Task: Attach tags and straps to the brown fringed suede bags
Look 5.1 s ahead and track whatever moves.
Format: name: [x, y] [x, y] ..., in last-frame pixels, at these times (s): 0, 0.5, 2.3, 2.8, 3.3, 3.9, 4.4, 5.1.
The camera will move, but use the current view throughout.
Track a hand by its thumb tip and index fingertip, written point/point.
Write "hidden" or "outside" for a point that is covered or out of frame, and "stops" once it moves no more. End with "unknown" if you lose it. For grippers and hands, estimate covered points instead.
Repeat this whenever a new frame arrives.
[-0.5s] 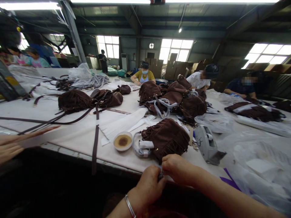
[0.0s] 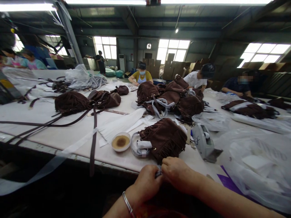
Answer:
right hand: [164, 175]/[165, 174] [167, 178]/[162, 176] [217, 138]/[216, 146] [219, 144]/[218, 148] [218, 153]/[218, 157] [174, 174]/[174, 183] [165, 170]/[170, 181] [166, 175]/[168, 181]

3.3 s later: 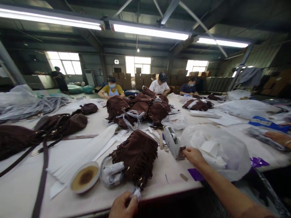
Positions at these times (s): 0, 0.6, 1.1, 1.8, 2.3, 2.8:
right hand: [184, 151]/[185, 155] [147, 195]/[150, 207] [139, 195]/[147, 206] [139, 201]/[144, 207] [136, 195]/[141, 203] [135, 193]/[138, 201]

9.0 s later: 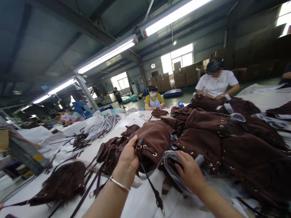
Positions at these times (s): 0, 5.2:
brown fringed suede bag: [199, 147] [235, 215]
brown fringed suede bag: [152, 142] outside
left hand: [139, 136]/[143, 134] outside

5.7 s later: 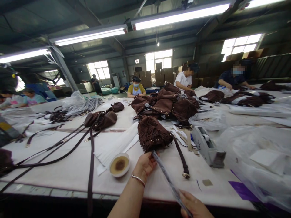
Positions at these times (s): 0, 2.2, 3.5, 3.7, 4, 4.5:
long plastic-sleeved brown strap: [169, 180] [172, 185] [169, 183] [173, 181] [172, 173] [171, 171]
left hand: [153, 152]/[154, 152] [166, 195]/[179, 208] [166, 172]/[171, 174] [179, 199]/[185, 204] [180, 185]/[186, 206] [167, 171]/[174, 173]
right hand: [176, 194]/[173, 197] [164, 153]/[162, 157] [168, 187]/[167, 197] [167, 165]/[167, 172] [168, 163]/[167, 168] [168, 174]/[166, 179]

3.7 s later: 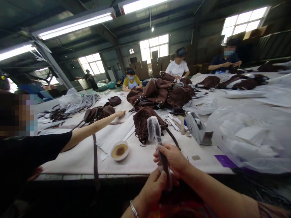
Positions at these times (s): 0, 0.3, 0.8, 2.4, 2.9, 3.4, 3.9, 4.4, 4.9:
long plastic-sleeved brown strap: [162, 156] [161, 150] [160, 149] [152, 158] [161, 165] [211, 188] [164, 160] [157, 159] [179, 170]
left hand: [166, 168]/[172, 173] [167, 158]/[172, 174] [155, 148]/[163, 151] [125, 145]/[127, 148] [117, 150]/[120, 147] [162, 162]/[160, 151] [159, 164]/[162, 170] [155, 163]/[157, 171] [175, 174]/[176, 182]
right hand: [156, 144]/[157, 151] [157, 142]/[157, 147] [157, 151]/[156, 156] unknown

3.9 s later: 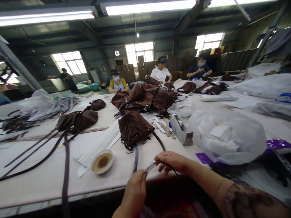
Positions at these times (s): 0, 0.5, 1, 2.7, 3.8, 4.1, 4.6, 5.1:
long plastic-sleeved brown strap: [151, 167] [144, 166] [166, 175] [156, 172] [164, 172] [160, 170] [157, 169] [137, 163]
left hand: [146, 172]/[149, 178] [142, 171]/[145, 179] [162, 181]/[164, 189] [148, 181]/[151, 188] [158, 181]/[159, 181] [148, 175]/[152, 175] [153, 169]/[155, 170] [157, 167]/[160, 162]
right hand: [156, 158]/[155, 163] [159, 158]/[157, 152] [174, 169]/[176, 177] [168, 164]/[166, 167] [163, 153]/[163, 155] [165, 162]/[158, 164] [160, 167]/[158, 169] [161, 168]/[150, 154]

